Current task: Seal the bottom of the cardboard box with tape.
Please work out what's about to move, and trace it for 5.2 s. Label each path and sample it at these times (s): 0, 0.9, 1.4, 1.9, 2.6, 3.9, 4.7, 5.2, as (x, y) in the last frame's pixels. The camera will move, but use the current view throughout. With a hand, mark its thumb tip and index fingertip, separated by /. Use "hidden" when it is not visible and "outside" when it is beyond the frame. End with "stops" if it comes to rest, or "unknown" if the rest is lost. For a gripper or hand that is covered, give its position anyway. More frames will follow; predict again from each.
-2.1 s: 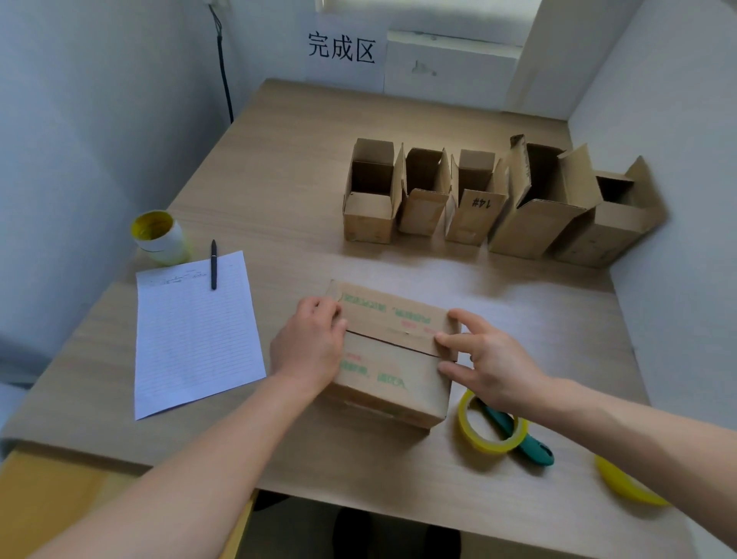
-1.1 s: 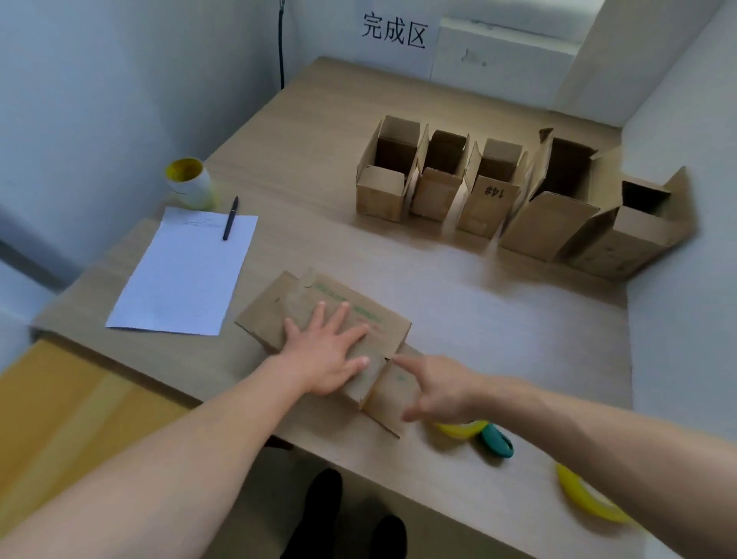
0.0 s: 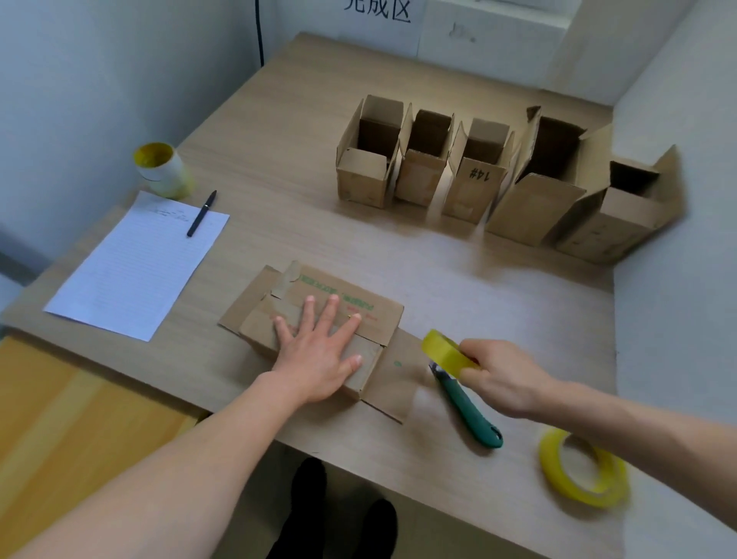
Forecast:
cardboard box with green print: (326, 334) (341, 340) (343, 341) (340, 340) (344, 336) (356, 340) (350, 346) (348, 350)
yellow tape roll: (449, 355) (400, 341) (396, 340) (387, 327) (364, 344) (355, 318) (369, 330) (379, 357)
left hand: (362, 351)/(358, 309) (378, 305)/(394, 298) (386, 308)/(392, 308) (371, 282)/(375, 287) (326, 268)/(326, 278) (331, 273)/(328, 272) (339, 275)/(339, 257) (344, 329)/(333, 263)
right hand: (461, 371)/(475, 373) (395, 345)/(400, 353) (393, 342)/(401, 348) (375, 306)/(387, 328) (355, 350)/(343, 290) (356, 342)/(358, 267) (365, 338)/(372, 276) (374, 356)/(384, 302)

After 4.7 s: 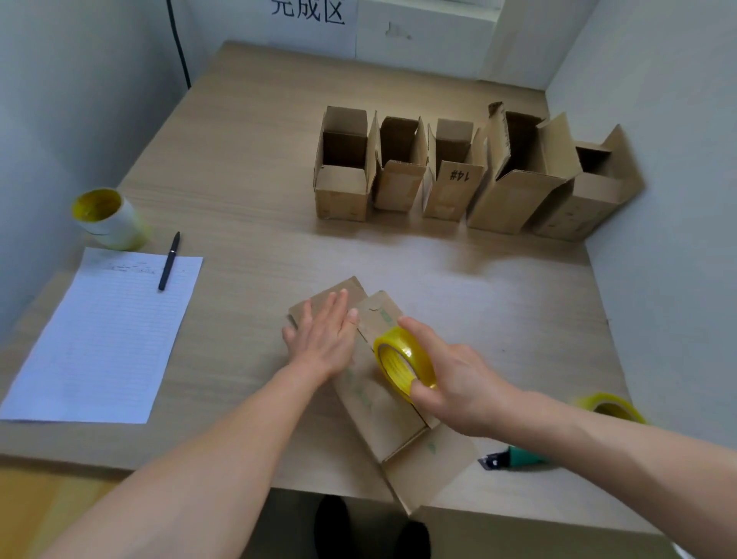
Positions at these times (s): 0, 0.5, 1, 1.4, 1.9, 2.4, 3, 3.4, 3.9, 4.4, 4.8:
cardboard box with green print: (380, 380) (384, 387) (382, 396) (389, 395) (384, 390) (390, 386) (382, 388) (377, 386) (370, 381) (370, 381) (376, 376)
yellow tape roll: (404, 363) (423, 391) (431, 399) (458, 446) (458, 445) (467, 455) (470, 438) (428, 400) (399, 388) (397, 383) (396, 382)
left hand: (351, 309)/(342, 288) (375, 366)/(343, 298) (399, 458)/(358, 348) (401, 434)/(366, 342) (400, 355)/(435, 336) (409, 340)/(415, 344) (383, 317)/(404, 317) (343, 286)/(359, 276) (330, 281)/(334, 274) (321, 296)/(329, 292) (334, 315)/(332, 308)
right hand: (408, 375)/(399, 309) (422, 392)/(416, 332) (425, 402)/(418, 339) (448, 442)/(433, 379) (450, 444)/(433, 384) (459, 447)/(440, 387) (471, 433)/(441, 375) (429, 401)/(414, 347) (395, 387)/(384, 336) stops

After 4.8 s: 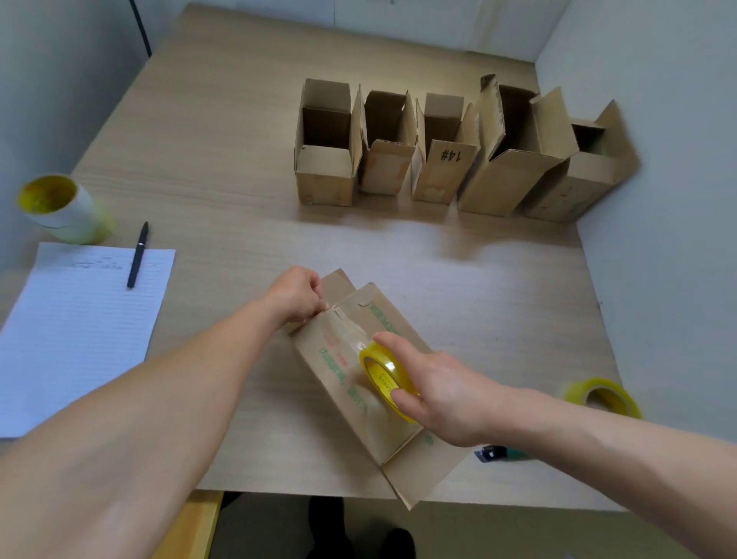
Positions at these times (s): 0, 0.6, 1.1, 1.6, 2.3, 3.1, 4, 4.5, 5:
cardboard box with green print: (368, 375) (374, 380) (375, 378) (379, 380) (397, 353) (400, 359) (395, 341) stops
yellow tape roll: (390, 382) (391, 380) (429, 408) (457, 479) (452, 482) (452, 476) (440, 473) (420, 455) (421, 459)
green utility knife: (507, 453) (507, 453) (507, 453) (507, 453) (507, 453) (507, 453) (507, 453) (501, 457) (496, 433)
left hand: (321, 309)/(319, 301) (343, 290)/(337, 307) (344, 293)/(334, 307) (347, 292)/(338, 304) (385, 272)/(371, 282) (419, 386)/(420, 357) (447, 456)/(426, 417) (426, 439)/(418, 409) (425, 440)/(422, 415)
right hand: (387, 386)/(373, 329) (388, 385)/(375, 329) (411, 388)/(406, 344) (426, 453)/(428, 394) (429, 465)/(430, 399) (441, 470)/(435, 395) (492, 467)/(472, 395) (513, 444)/(512, 442) (533, 449)/(521, 435)

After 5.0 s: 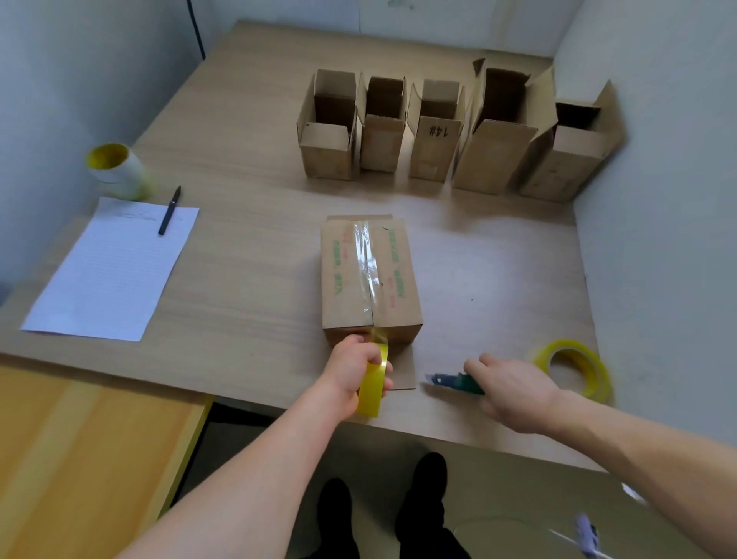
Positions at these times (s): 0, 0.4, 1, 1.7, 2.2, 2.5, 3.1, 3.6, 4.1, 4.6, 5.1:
yellow tape roll: (372, 379) (374, 383) (373, 384) (371, 382) (366, 383) (369, 384) (377, 392) (392, 382) (419, 377) (405, 367) (412, 369)
green utility knife: (461, 383) (435, 350) (410, 343) (402, 339) (426, 352) (455, 367) hidden hidden (479, 393) stops
left hand: (377, 363)/(379, 344) (372, 344)/(379, 349) (369, 339)/(373, 343) (368, 342)/(364, 341) (364, 342)/(366, 342) (369, 342)/(365, 343) (362, 355)/(359, 355) (370, 348)/(373, 349) (361, 337)/(372, 334) (391, 354)/(385, 341) (372, 337)/(386, 343)
right hand: (485, 389)/(476, 377) (435, 352)/(431, 346) (410, 344)/(409, 337) (405, 338)/(414, 339) (429, 350)/(435, 352) (482, 370)/(469, 361) (380, 351)/(383, 368) (377, 385)/(371, 328) (390, 334)/(385, 346) (382, 338)/(379, 349) (377, 333)/(383, 350)

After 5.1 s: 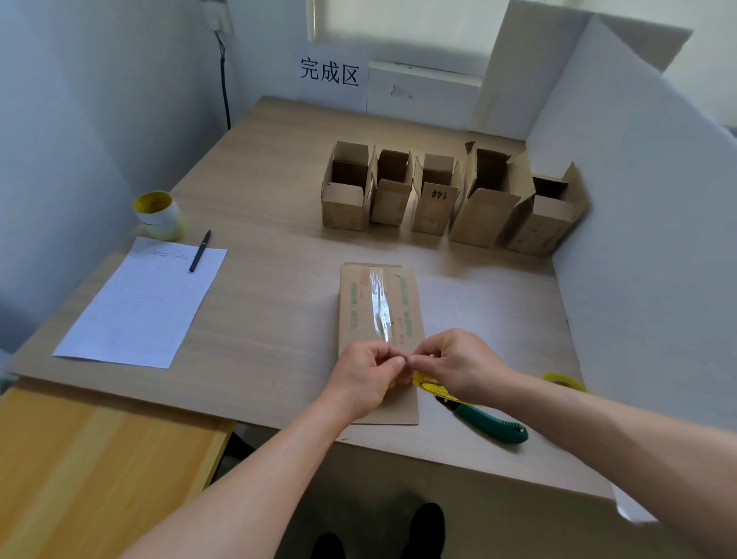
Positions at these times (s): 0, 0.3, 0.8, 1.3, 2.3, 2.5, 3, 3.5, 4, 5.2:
cardboard box with green print: (380, 320) (380, 320) (381, 325) (381, 324) (381, 327) (380, 327) (378, 331) (376, 329) (372, 314) (333, 343)
yellow tape roll: (435, 386) (435, 381) (456, 357) (454, 359) (448, 349) (451, 347) (447, 346) (448, 354) (427, 349) (427, 320)
left hand: (399, 359)/(412, 364) (404, 344)/(407, 363) (370, 346)/(367, 365) (351, 348)/(352, 351) (347, 349)/(338, 344) (320, 335)/(309, 333) (397, 363)/(384, 319) (387, 366)/(383, 318) (366, 343)/(388, 305) (407, 338)/(414, 329)
right hand: (404, 355)/(410, 370) (408, 349)/(410, 362) (432, 357)/(428, 328) (437, 356)/(431, 332) (420, 356)/(415, 323) (419, 356)/(414, 323) (418, 363)/(412, 324) (442, 373)/(417, 326) (433, 365)/(431, 358) (453, 358)/(455, 338)

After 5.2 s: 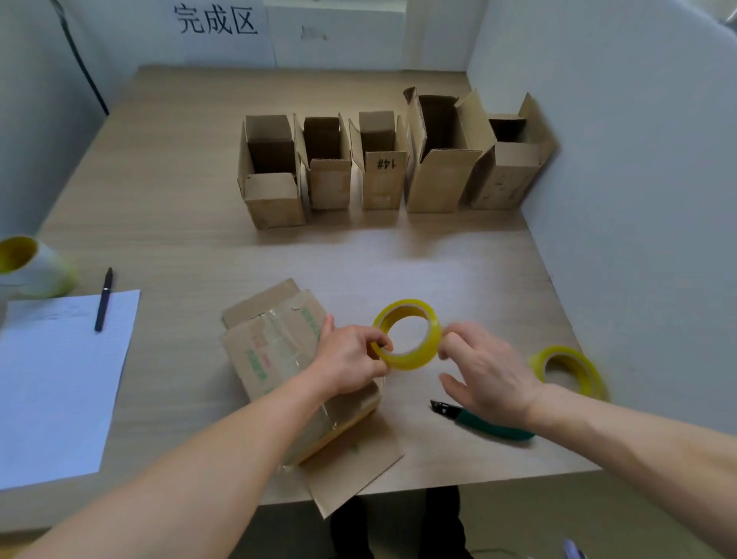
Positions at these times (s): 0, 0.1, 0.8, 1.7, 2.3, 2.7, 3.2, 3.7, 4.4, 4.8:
yellow tape roll: (405, 334) (405, 334) (407, 331) (406, 330) (407, 330) (408, 329) (408, 328) (432, 338) (453, 347) (480, 324)
green utility knife: (481, 423) (467, 419) (472, 417) (463, 423) (427, 409) (452, 392) (489, 428) stops
left hand: (387, 361)/(392, 348) (386, 361)/(391, 349) (393, 362)/(393, 351) (394, 363)/(393, 350) (398, 359)/(394, 347) (398, 360)/(396, 348) (398, 359)/(396, 350) (375, 362)/(378, 339) (388, 396)/(379, 355) (390, 393)/(370, 382)
right hand: (445, 377)/(444, 357) (467, 396)/(466, 391) (496, 445)/(485, 437) (476, 440)/(447, 407) (439, 415)/(416, 396) (470, 406)/(448, 382) (409, 381)/(389, 333) (405, 360)/(377, 346) (398, 372)/(395, 368) (448, 348)/(445, 350)

